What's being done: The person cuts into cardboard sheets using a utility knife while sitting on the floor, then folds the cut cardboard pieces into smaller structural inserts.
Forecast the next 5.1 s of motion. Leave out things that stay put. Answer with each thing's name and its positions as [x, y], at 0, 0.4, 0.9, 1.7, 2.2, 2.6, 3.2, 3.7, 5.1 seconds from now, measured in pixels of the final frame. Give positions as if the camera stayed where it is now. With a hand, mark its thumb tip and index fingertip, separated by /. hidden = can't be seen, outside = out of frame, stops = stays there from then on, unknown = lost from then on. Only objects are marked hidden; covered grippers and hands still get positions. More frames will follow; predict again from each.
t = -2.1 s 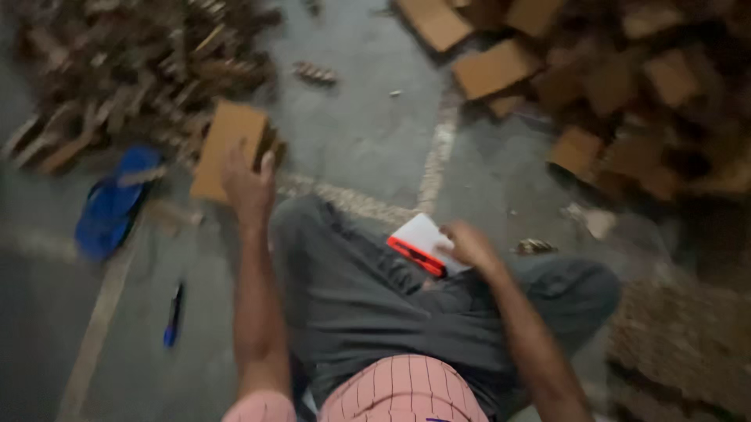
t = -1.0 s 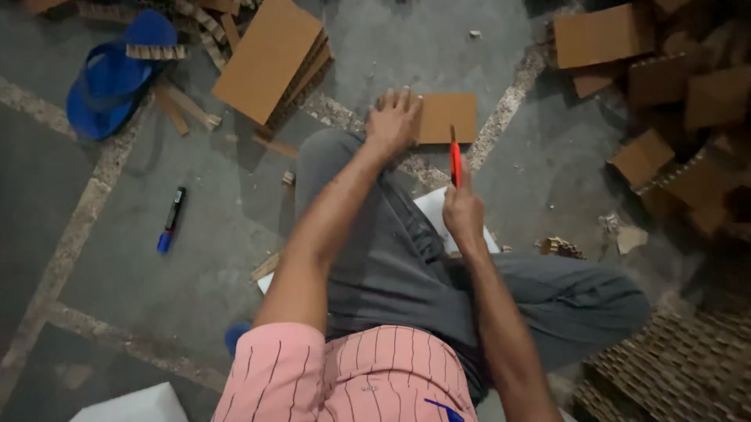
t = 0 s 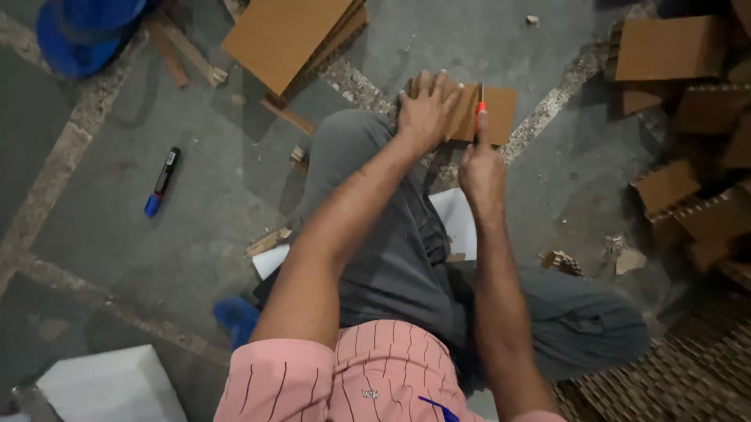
orange utility knife: [481, 114] [472, 142] [458, 201] [461, 246] [461, 246] [461, 246] [461, 246] [461, 246] [467, 220]
brown honeycomb cardboard piece: [465, 113] [466, 112] [452, 104] [493, 165] [485, 184] [474, 183] [477, 170] [478, 166] outside
brown honeycomb cardboard piece: [287, 30] [287, 30] [287, 30] [287, 30] [287, 30] [287, 30] [287, 30] [287, 30] [418, 17]
left hand: [445, 125]/[460, 82] [444, 134]/[458, 86] [437, 139]/[454, 84] [480, 213]/[490, 180] [483, 233]/[491, 209] [486, 235]/[504, 206] [478, 216]/[491, 188] [473, 194]/[486, 168] [397, 91]/[372, 1]
right hand: [469, 145]/[485, 111] [470, 168]/[475, 132] [458, 223]/[469, 189] [549, 199]/[532, 173] [538, 196]/[541, 185] [500, 212]/[497, 207] [574, 202]/[575, 210] [539, 144]/[546, 127] [461, 228]/[475, 203]

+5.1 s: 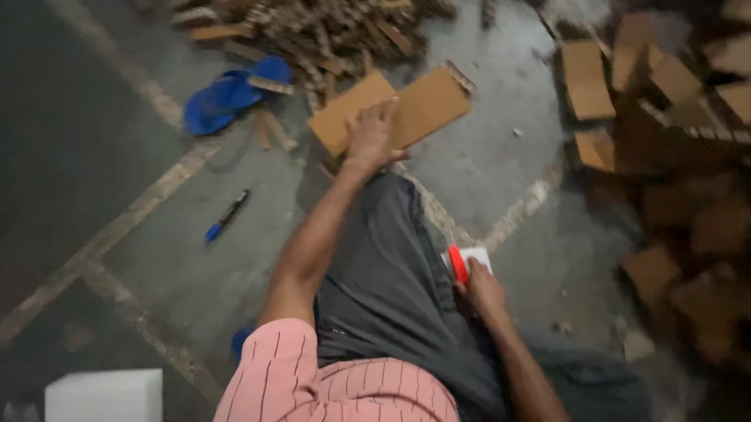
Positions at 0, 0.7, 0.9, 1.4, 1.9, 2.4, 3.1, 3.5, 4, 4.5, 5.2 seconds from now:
orange utility knife: [459, 266] [470, 192] [469, 172] [460, 159] [456, 157] [455, 233] [462, 275] stops
brown honeycomb cardboard piece: [420, 109] [460, 175] [457, 175] [454, 172] [455, 170] [452, 171] [487, 235] [493, 235] [492, 240] [489, 233] [477, 226]
left hand: [405, 158]/[392, 100] [442, 198]/[455, 162] [442, 198]/[453, 165] [447, 199]/[453, 159] [445, 199]/[454, 159] [443, 197]/[451, 155] [478, 247]/[487, 219] [469, 257]/[484, 243] [478, 255]/[498, 240] [483, 253]/[482, 233] [482, 243]/[482, 222]
right hand: [457, 284]/[470, 263] [464, 221]/[481, 194] [463, 208]/[474, 183] [462, 198]/[473, 172] [468, 186]/[471, 162] [462, 259]/[468, 231] [510, 233]/[512, 222] [516, 235]/[499, 229] [525, 237]/[526, 230] [495, 237]/[507, 235] [565, 232]/[557, 241]

